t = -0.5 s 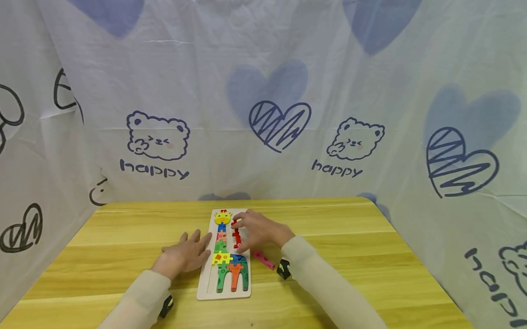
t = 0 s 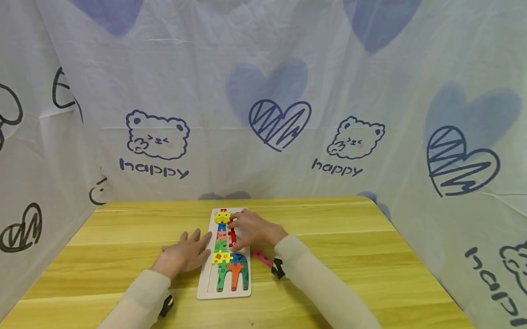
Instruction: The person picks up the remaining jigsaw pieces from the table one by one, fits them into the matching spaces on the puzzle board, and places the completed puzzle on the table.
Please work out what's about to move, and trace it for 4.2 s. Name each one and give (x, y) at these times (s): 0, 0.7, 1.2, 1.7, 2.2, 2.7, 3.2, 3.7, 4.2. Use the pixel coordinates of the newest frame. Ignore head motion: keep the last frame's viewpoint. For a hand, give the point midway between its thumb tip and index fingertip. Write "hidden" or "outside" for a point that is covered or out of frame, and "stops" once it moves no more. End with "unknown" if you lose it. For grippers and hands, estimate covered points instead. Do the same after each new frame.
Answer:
right hand: (228, 236) (224, 237) (223, 237) (223, 237) (226, 233) (239, 232) (253, 246) (261, 254) (259, 256)

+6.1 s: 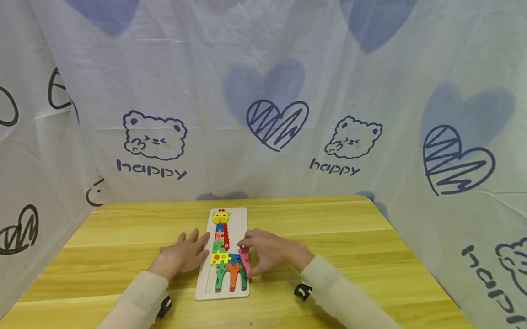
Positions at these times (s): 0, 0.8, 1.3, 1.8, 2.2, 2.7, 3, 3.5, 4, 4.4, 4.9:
pink puzzle piece: (245, 260) (229, 270) (218, 273) (212, 276) stops
right hand: (242, 255) (225, 264) (217, 269) (211, 274) stops

